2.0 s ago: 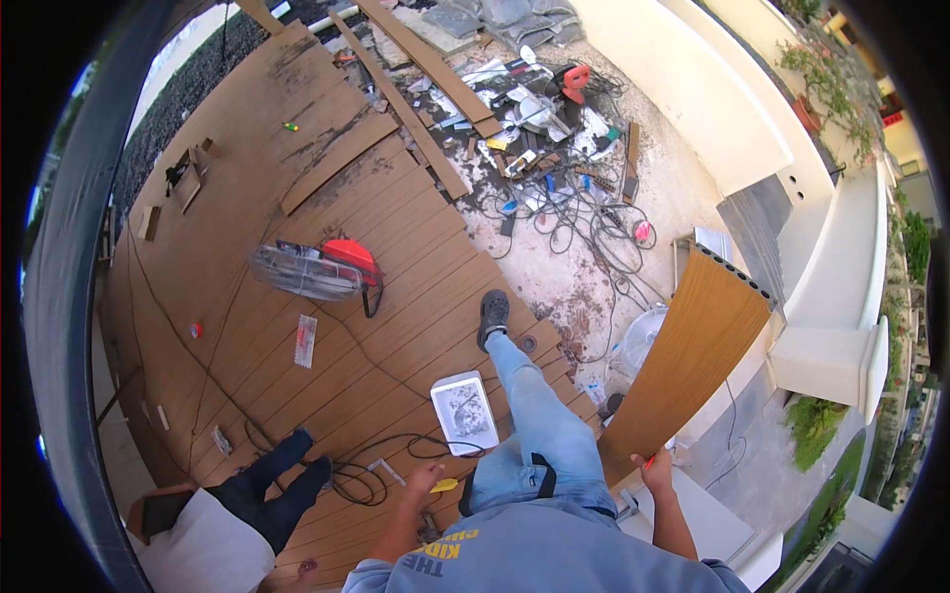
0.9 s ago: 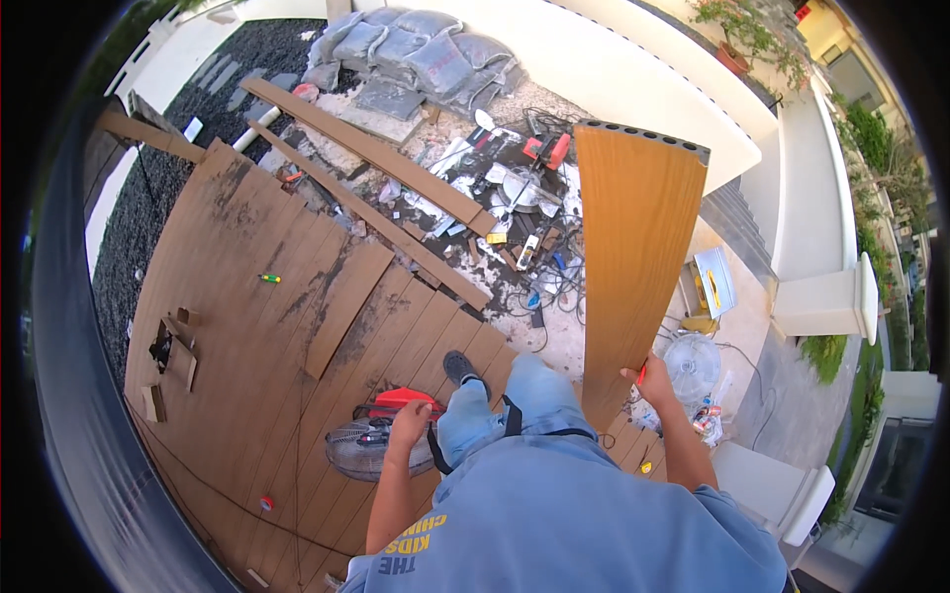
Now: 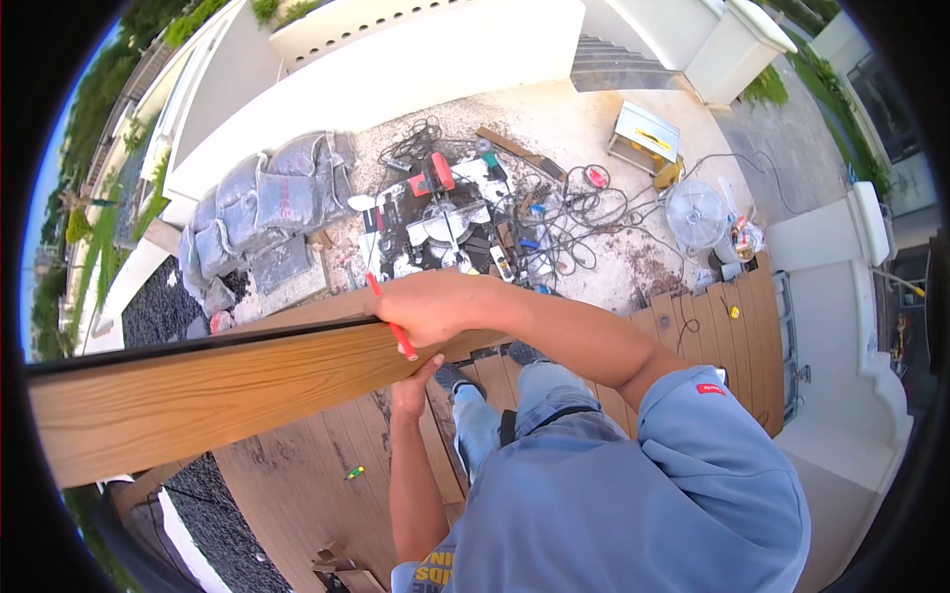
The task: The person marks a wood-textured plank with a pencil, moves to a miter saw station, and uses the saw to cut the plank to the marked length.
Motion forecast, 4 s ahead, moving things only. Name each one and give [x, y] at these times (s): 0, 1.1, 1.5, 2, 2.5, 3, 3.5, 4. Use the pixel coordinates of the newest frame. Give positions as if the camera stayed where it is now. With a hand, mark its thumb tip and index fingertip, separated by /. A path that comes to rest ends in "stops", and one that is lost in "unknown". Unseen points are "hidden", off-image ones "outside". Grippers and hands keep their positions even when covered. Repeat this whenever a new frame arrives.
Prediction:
wood-textured decking plank: [260, 385] [344, 303] [367, 279] [385, 258] [390, 254] [395, 250] stops
red pencil: [392, 319] [511, 290] [485, 264] [466, 245] [467, 240] [468, 241] [472, 250] [466, 259]
left hand: [444, 365]/[426, 342] [276, 332]/[280, 326] [314, 304]/[314, 303] [331, 285]/[331, 283] [336, 283]/[334, 281] [368, 267]/[357, 263] [425, 252]/[426, 230] [423, 254]/[425, 232]
right hand: [406, 341]/[389, 322] [495, 287]/[504, 283] [474, 264]/[480, 261] [458, 247]/[463, 243] [460, 244]/[463, 239] [459, 245]/[462, 239] [460, 250]/[469, 243] [456, 256]/[466, 254]

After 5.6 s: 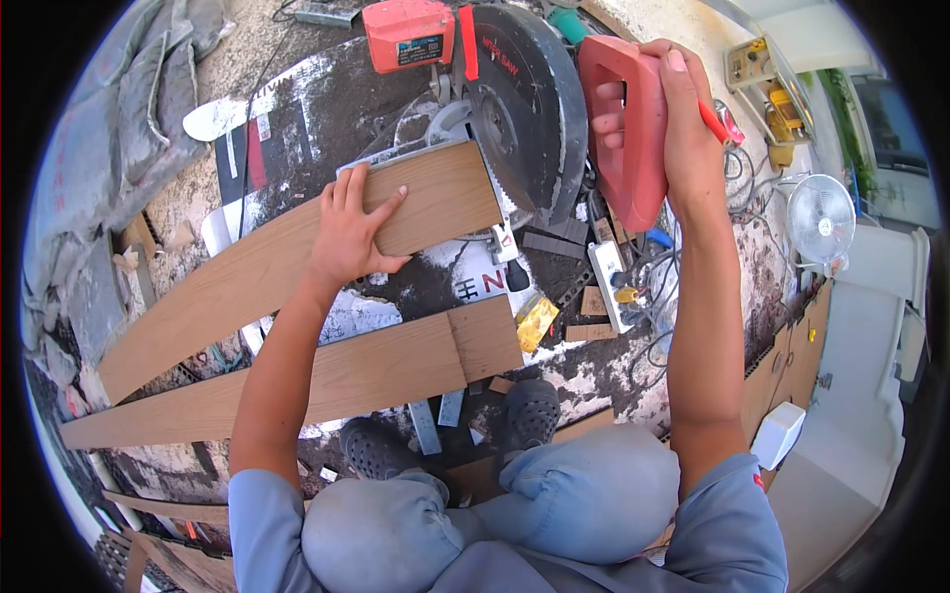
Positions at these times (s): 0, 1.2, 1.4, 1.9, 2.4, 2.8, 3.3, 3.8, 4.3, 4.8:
wood-textured decking plank: [289, 255] [291, 259] [289, 259] [286, 259] [281, 262] [280, 263] [259, 275] [274, 262] [190, 382] hidden
red pencil: [711, 120] [709, 126] [702, 147] [692, 196] [670, 238] [652, 256] outside outside [815, 20] hidden
red miter saw: [517, 101] [525, 122] [529, 132] [520, 150] [516, 152] [519, 151] [501, 57] [501, 19] [489, 34] [489, 34]
left hand: [402, 256]/[404, 190] [402, 253]/[407, 189] [400, 252]/[406, 189] [399, 252]/[406, 187] [400, 252]/[407, 187] [404, 251]/[410, 185] [330, 270]/[297, 247] [183, 322]/[188, 315] [110, 451]/[107, 428] unknown
right hand: [676, 54]/[634, 50] [680, 69]/[639, 61] [681, 83]/[639, 76] [679, 127]/[636, 108] [668, 169]/[633, 144] [659, 198]/[630, 169] outside outside unknown

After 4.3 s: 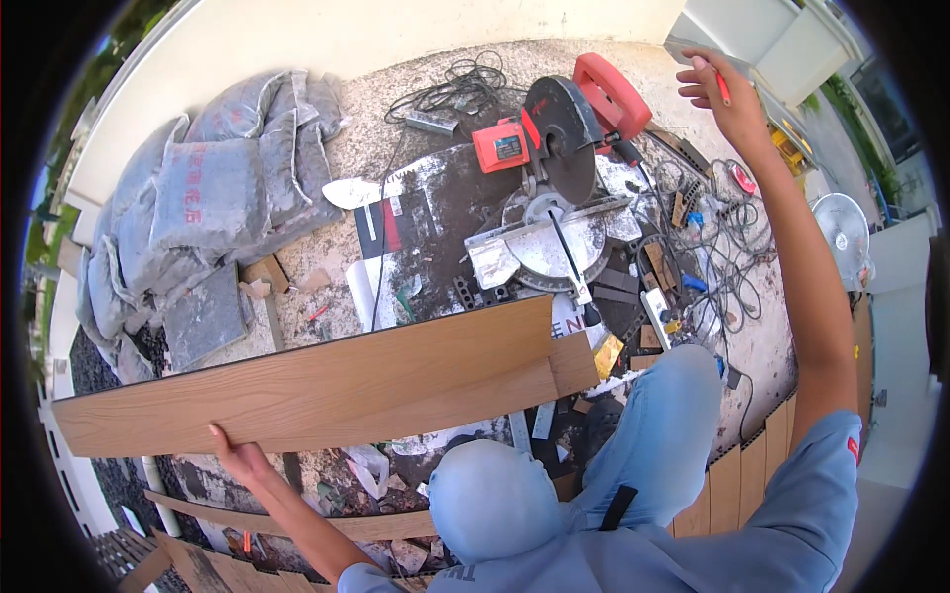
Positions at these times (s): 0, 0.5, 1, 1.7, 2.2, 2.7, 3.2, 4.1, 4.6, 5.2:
wood-textured decking plank: [312, 393] [154, 453] [583, 284] [497, 354] [425, 334] [413, 310] [416, 310] [429, 298] stops
red pencil: [721, 87] [871, 192] [862, 314] [703, 318] [788, 320] hidden hidden hidden hidden [666, 148]
red miter saw: [557, 148] [557, 148] [557, 148] [557, 148] [557, 148] [557, 148] [558, 154] [566, 174] [582, 189] [583, 194]
right hand: [690, 63]/[680, 60] [858, 149]/[838, 130] [865, 281]/[855, 259] [694, 316]/[686, 308] [776, 307]/[771, 302] [682, 55]/[681, 55] [583, 43]/[585, 65] [587, 46]/[588, 73] [631, 109]/[627, 113] [641, 125]/[634, 126]

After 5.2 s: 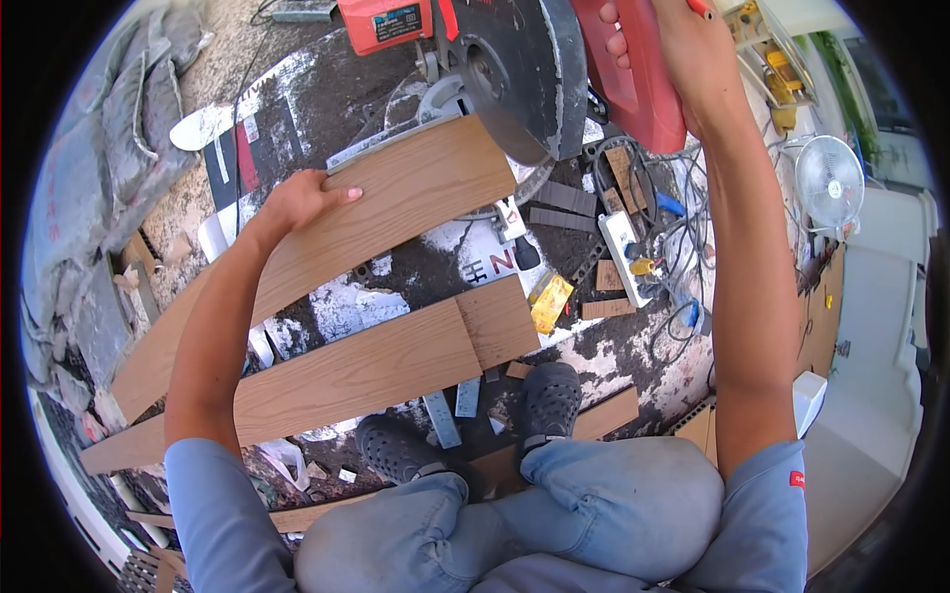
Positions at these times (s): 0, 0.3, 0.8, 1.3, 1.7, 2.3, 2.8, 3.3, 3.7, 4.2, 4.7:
red pencil: [698, 6] [696, 32] [701, 69] [694, 92] [688, 113] [681, 145] [693, 74] [695, 70] [690, 95] [681, 139] [677, 154]
red miter saw: [512, 67] [510, 77] [515, 92] [512, 87] [511, 87] [512, 97] [511, 89] [514, 94] [511, 96] [512, 102] [514, 107]
right hand: outside outside [673, 7]/[644, 3] [664, 32]/[639, 22] [666, 54]/[643, 41] [665, 87]/[644, 69] [669, 19]/[640, 10] [674, 14]/[642, 7] [668, 31]/[641, 20] [665, 80]/[646, 62] [665, 99]/[645, 77]

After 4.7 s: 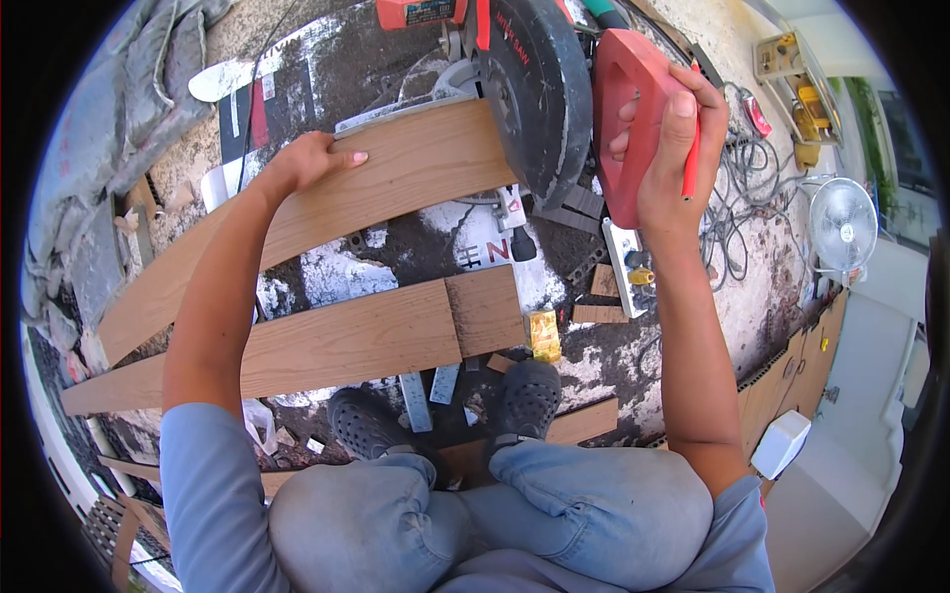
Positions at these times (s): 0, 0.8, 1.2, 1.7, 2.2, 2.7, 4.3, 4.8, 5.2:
wood-textured decking plank: [300, 211] [300, 209] [301, 208] [296, 206] [293, 207] [295, 209] [295, 212] [307, 233] [300, 343]
red pencil: [692, 156] [717, 76] [718, 91] [704, 131] [690, 161] [679, 182] hidden hidden outside
red miter saw: [530, 89] [529, 72] [531, 76] [529, 81] [530, 90] [530, 97] outside outside [496, 13]
left hand: [364, 158]/[328, 156] [365, 159]/[327, 155] [366, 158]/[327, 155] [367, 158]/[328, 155] [367, 159]/[328, 153] [369, 158]/[329, 153] [356, 161]/[323, 157] [295, 197]/[273, 216] [243, 329]/[221, 310]
right hand: [685, 96]/[669, 74] [701, 13]/[673, 3] [702, 27]/[674, 16] [690, 70]/[671, 53] [683, 103]/[670, 79] [676, 125]/[669, 102] outside outside outside

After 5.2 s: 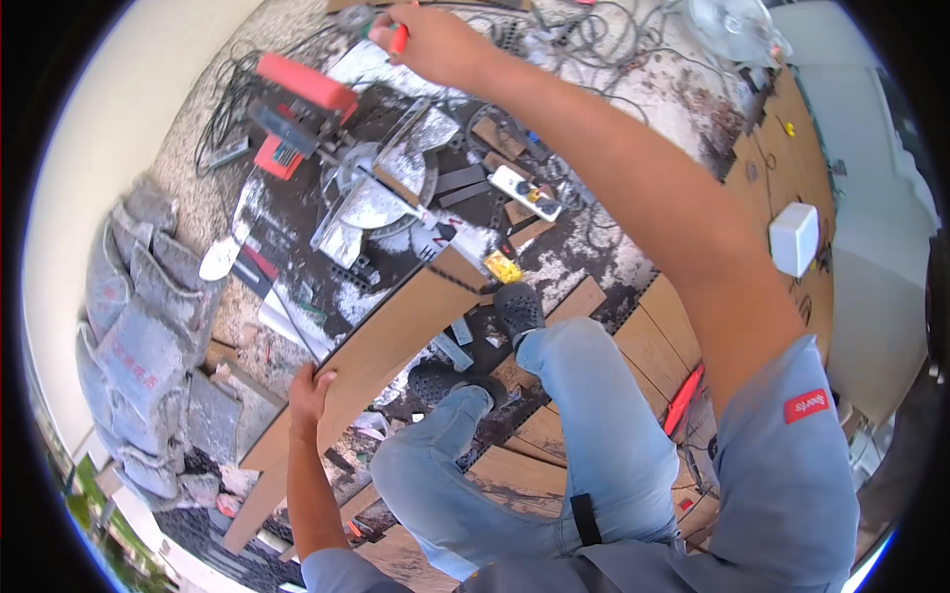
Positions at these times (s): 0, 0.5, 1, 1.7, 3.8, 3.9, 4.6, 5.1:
wood-textured decking plank: [368, 356] [488, 498] [686, 534] [824, 395] hidden hidden [877, 164] [826, 152]
red pencil: [399, 39] [615, 511] outside [831, 486] [897, 210] [895, 210] [879, 185] [832, 174]
left hand: [337, 366]/[321, 368] [420, 534]/[388, 499] outside/[608, 569] [726, 542]/[661, 529] unknown
right hand: [387, 37]/[398, 33] [604, 517]/[609, 504] outside [859, 481]/[835, 460] [900, 208]/[893, 208] [898, 203]/[890, 203] [880, 172]/[875, 173] [833, 165]/[829, 165]

